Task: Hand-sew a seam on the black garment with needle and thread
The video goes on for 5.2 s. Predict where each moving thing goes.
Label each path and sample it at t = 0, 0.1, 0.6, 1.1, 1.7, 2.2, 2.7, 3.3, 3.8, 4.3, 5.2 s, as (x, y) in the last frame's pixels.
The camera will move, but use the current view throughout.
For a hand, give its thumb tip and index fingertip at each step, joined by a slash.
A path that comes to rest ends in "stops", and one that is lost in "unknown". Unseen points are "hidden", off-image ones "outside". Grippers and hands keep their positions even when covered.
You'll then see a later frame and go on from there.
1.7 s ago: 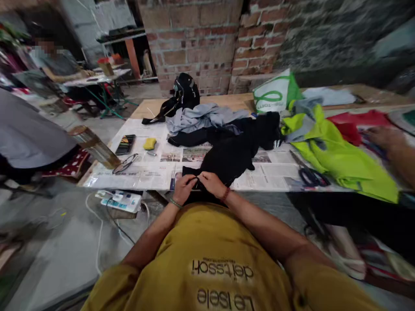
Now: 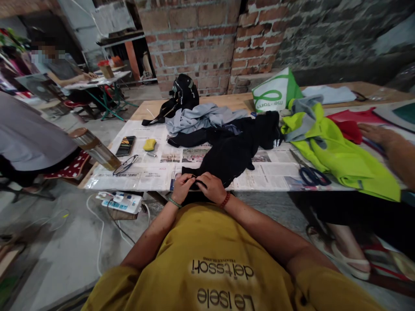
sewing needle with thread: (196, 180) (196, 180) (198, 179) (199, 172) (196, 176) (198, 165) (209, 154) (214, 158) (193, 191) (195, 184) (199, 186)
left hand: (193, 178)/(195, 179) (194, 178)/(195, 180) (193, 177)/(194, 179) (195, 176)/(194, 181) (194, 178)/(194, 183) (194, 177)/(195, 182) (192, 177)/(192, 181) (189, 178)/(191, 177) (191, 180)/(191, 177) (192, 180)/(192, 179) (198, 186)/(199, 186)
right hand: (197, 182)/(195, 181) (197, 182)/(195, 182) (200, 178)/(198, 181) (200, 169)/(201, 172) (198, 176)/(197, 178) (200, 162)/(201, 163) (211, 154)/(210, 154) (214, 163)/(211, 163) (197, 189)/(194, 191) (197, 186)/(195, 189) (200, 186)/(201, 192)

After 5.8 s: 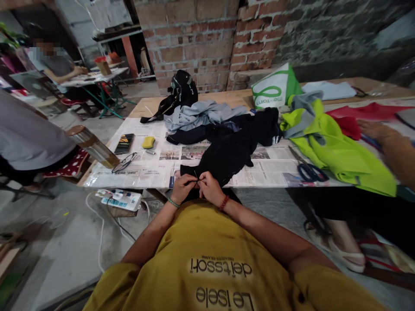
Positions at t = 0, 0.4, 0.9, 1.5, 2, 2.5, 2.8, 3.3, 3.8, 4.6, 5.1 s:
black garment with white stripes: (230, 149) (232, 149) (231, 149) (231, 150) (231, 149) (241, 144) (235, 145) (233, 149) (233, 149) (238, 149) (236, 146)
sewing needle with thread: (196, 177) (208, 165) (196, 175) (197, 172) (203, 162) (214, 145) (211, 153) (210, 163) (210, 163) (216, 159) (220, 154)
left hand: (194, 181)/(197, 181) (192, 179)/(194, 178) (194, 179)/(195, 176) (193, 176)/(194, 177) (192, 176)/(193, 176) (192, 175)/(193, 175) (192, 175)/(193, 175) (189, 173)/(189, 173) (188, 174)/(188, 174) (202, 187)/(203, 181) (198, 176)/(203, 174)
right hand: (199, 182)/(200, 179) (210, 167)/(206, 168) (198, 173)/(197, 175) (198, 170)/(199, 171) (205, 158)/(209, 160) (215, 141)/(217, 144) (211, 151)/(213, 154) (210, 163)/(211, 163) (211, 163)/(211, 164) (216, 160)/(215, 162) (221, 156)/(221, 158)

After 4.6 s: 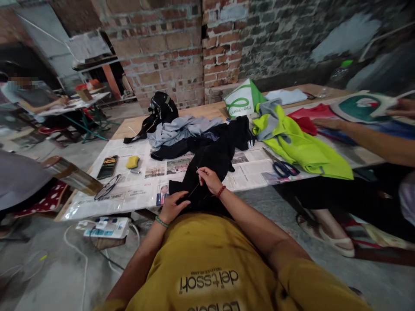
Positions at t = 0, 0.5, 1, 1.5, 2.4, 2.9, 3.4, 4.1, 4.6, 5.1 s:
black garment with white stripes: (215, 157) (214, 155) (189, 142) (198, 148) (193, 132) (204, 156) (198, 160) (205, 159) (198, 154) (201, 155)
sewing needle with thread: (198, 170) (200, 165) (198, 134) (200, 172) (199, 172) hidden hidden (220, 151) (208, 144) (210, 151)
left hand: (188, 199)/(188, 193) (183, 189)/(188, 186) (177, 163)/(183, 160) (174, 170)/(177, 166) (180, 114)/(187, 101) (198, 187)/(207, 184) (195, 205)/(200, 196) (200, 174)/(200, 173) (196, 169)/(197, 160) (204, 173)/(203, 173)
right hand: (198, 171)/(197, 172) (200, 166)/(201, 168) (202, 131)/(201, 134) (201, 168)/(202, 172) (200, 172)/(199, 177) (238, 199)/(240, 206) (264, 198)/(263, 200) (221, 157)/(222, 160) (207, 149)/(208, 152) (214, 159)/(207, 158)

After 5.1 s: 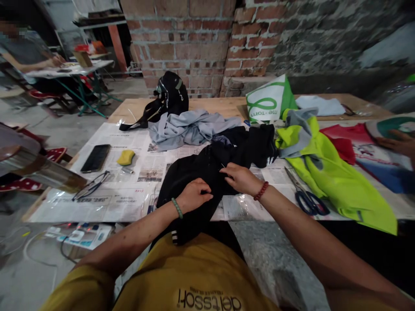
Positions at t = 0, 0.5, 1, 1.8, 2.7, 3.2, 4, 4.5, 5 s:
black garment with white stripes: (211, 169) (211, 172) (204, 172) (217, 155) (208, 164) (208, 164) (206, 163) (208, 160) (208, 159)
sewing needle with thread: (223, 166) (229, 155) (221, 163) (222, 162) (208, 157) (213, 154) (214, 152) (216, 173) (206, 171)
left hand: (212, 196)/(211, 195) (173, 186)/(171, 185) (159, 175)/(157, 173) (219, 170)/(219, 166) (201, 172)/(205, 165) (202, 172)/(203, 170) (205, 175)/(204, 175) (201, 171)/(203, 169) (202, 170)/(204, 169)
right hand: (226, 177)/(218, 173) (228, 162)/(229, 165) (222, 166)/(221, 167) (223, 163)/(222, 165) (207, 161)/(210, 167) (216, 155)/(211, 161) (215, 157)/(210, 158) (218, 174)/(216, 174) (210, 175)/(208, 176)

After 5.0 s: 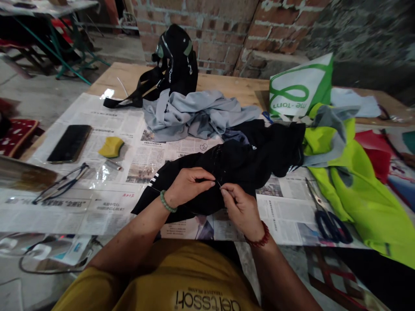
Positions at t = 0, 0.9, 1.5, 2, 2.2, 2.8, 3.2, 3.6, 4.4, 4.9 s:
black garment with white stripes: (224, 169) (226, 168) (222, 171) (231, 159) (232, 158) (231, 158) (217, 163) (210, 166) (217, 186) (228, 176)
sewing needle with thread: (219, 184) (217, 181) (209, 177) (209, 182) (216, 177) (217, 179) (216, 171) (213, 171) (222, 152) (231, 136)
left hand: (213, 183)/(216, 181) (214, 183)/(219, 185) (204, 186)/(209, 186) (205, 188)/(211, 189) (206, 192)/(213, 192) (207, 188)/(208, 180) (209, 188)/(208, 192) (209, 190)/(205, 193) (208, 188)/(202, 193) (206, 185)/(201, 189)
right hand: (224, 191)/(220, 191) (222, 189)/(221, 182) (242, 170)/(236, 165) (210, 179)/(209, 179) (216, 172)/(218, 185) (218, 181)/(216, 184) (217, 168)/(218, 172) (214, 168)/(214, 172) (226, 150)/(222, 153) (239, 139)/(229, 143)

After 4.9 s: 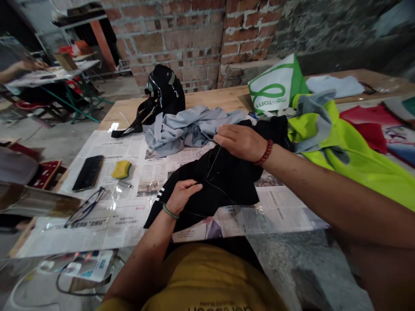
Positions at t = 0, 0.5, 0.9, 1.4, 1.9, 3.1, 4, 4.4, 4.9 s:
black garment with white stripes: (220, 175) (220, 174) (219, 173) (219, 173) (218, 181) (212, 190) stops
sewing needle with thread: (211, 140) (231, 113) (247, 92) (238, 98) (206, 157) (203, 182) (204, 182) (206, 181) (204, 178)

